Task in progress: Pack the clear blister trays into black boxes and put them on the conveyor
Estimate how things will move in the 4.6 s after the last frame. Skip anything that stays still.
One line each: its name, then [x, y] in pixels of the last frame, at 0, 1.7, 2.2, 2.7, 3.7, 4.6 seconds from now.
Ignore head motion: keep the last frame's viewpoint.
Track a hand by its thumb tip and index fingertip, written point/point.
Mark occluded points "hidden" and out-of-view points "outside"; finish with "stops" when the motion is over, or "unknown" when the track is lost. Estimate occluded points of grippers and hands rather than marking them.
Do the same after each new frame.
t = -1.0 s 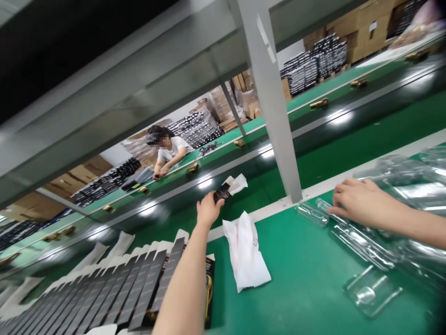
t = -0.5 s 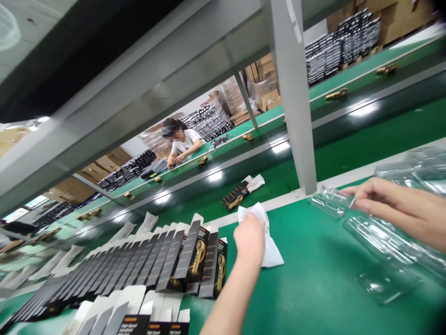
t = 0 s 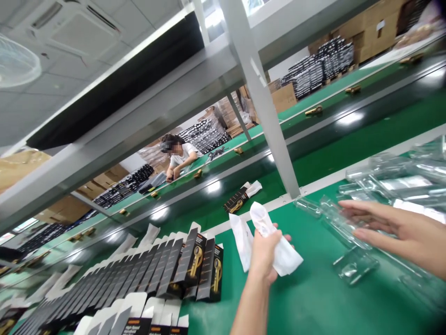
black product box: hidden [250, 256] [302, 286] [281, 236] [252, 192] [252, 192]
white-wrapped handheld fan: [276, 242] [312, 247] [341, 272] [316, 235] [269, 181] [269, 181]
clear blister tray: [343, 224] [316, 238] [347, 270] [316, 240] hidden hidden
clear blister tray: [355, 265] [355, 265] [355, 265] [355, 265] [296, 254] [319, 256]
left hand: [280, 230]/[274, 225] [257, 274]/[241, 254] [324, 333]/[290, 276] [285, 259]/[272, 239] [279, 226]/[299, 238] [306, 234]/[301, 239]
right hand: [346, 229]/[333, 206] [316, 240]/[302, 229] [338, 280]/[329, 275] [322, 226]/[309, 208] unknown

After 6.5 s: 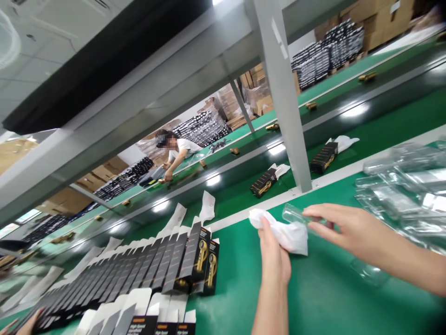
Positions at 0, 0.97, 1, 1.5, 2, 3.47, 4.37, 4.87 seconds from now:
black product box: hidden hidden hidden [241, 234] [317, 259] [330, 288] [290, 226] [226, 195]
white-wrapped handheld fan: [282, 233] [287, 245] [290, 240] [317, 223] [349, 241] [371, 281] [317, 214] [247, 181]
clear blister tray: [301, 218] [307, 241] [309, 236] [328, 220] [356, 246] [368, 295] [314, 227] hidden
left hand: [263, 216]/[273, 214] [298, 252]/[282, 229] [279, 249]/[265, 230] [244, 248]/[231, 232] [325, 287]/[297, 250] [339, 328]/[306, 270] [284, 243]/[274, 224] [243, 180]/[239, 175]
right hand: [313, 226]/[304, 219] [309, 248]/[294, 227] [311, 244]/[297, 224] [329, 218]/[317, 212] [358, 252]/[343, 248] [375, 296]/[378, 303] [331, 241]/[313, 217] unknown

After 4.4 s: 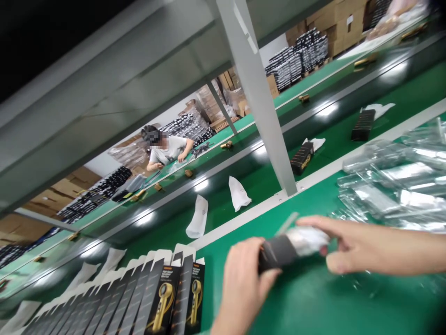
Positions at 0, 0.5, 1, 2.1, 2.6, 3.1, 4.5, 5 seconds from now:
black product box: [279, 251] [206, 211] [226, 208] stops
black product box: hidden hidden hidden hidden [249, 272] [308, 301] [208, 213] [208, 213]
white-wrapped handheld fan: [308, 240] [231, 191] [240, 192] stops
white-wrapped handheld fan: [238, 194] [238, 194] [255, 186] [316, 295] [311, 253] [341, 280] [224, 195] [224, 195]
white-wrapped handheld fan: [198, 217] [198, 217] [198, 217] [198, 217] [198, 217] [198, 217] [247, 182] [230, 208]
clear blister tray: hidden hidden [318, 211] [325, 255] [323, 237] [348, 270] hidden hidden
left hand: [274, 263]/[262, 241] [228, 188]/[223, 183] [258, 182]/[257, 182] [279, 278]/[266, 256] [254, 281]/[240, 264] [343, 330]/[299, 273] [250, 177]/[246, 179] [233, 195]/[235, 197]

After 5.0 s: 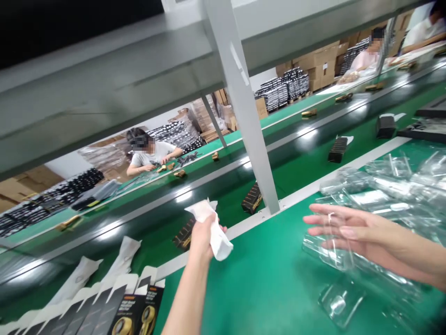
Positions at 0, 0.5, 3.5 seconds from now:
white-wrapped handheld fan: [211, 228] outside outside
clear blister tray: [329, 244] [343, 307] [358, 315]
left hand: [216, 212]/[218, 214] [281, 289]/[292, 297] outside/[290, 325]
right hand: [334, 223]/[312, 207] [332, 275]/[304, 250] [368, 334]/[349, 326]

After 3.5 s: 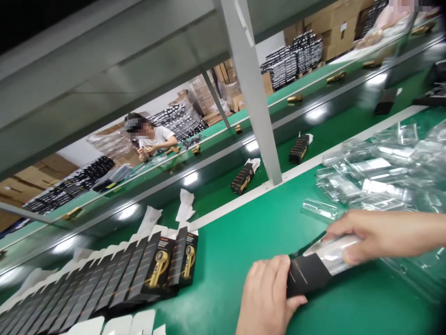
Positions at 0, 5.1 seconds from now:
black product box: [307, 273] [281, 152]
white-wrapped handheld fan: [338, 253] [284, 145]
white-wrapped handheld fan: [185, 206] [238, 163]
left hand: [310, 303]/[286, 258] [234, 176]/[228, 175]

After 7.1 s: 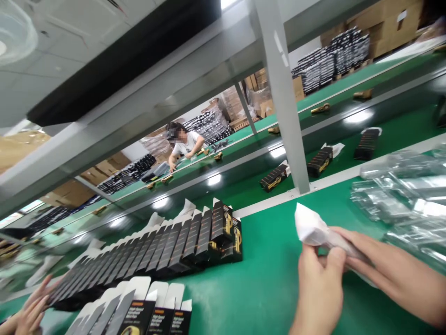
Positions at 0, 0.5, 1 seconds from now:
black product box: [222, 223] [230, 215] [303, 247]
white-wrapped handheld fan: [326, 238] [342, 238] [360, 238]
clear blister tray: [341, 246] [353, 239] [366, 231]
left hand: [337, 246]/[329, 228] [233, 220]/[225, 205] [299, 264]/[285, 233]

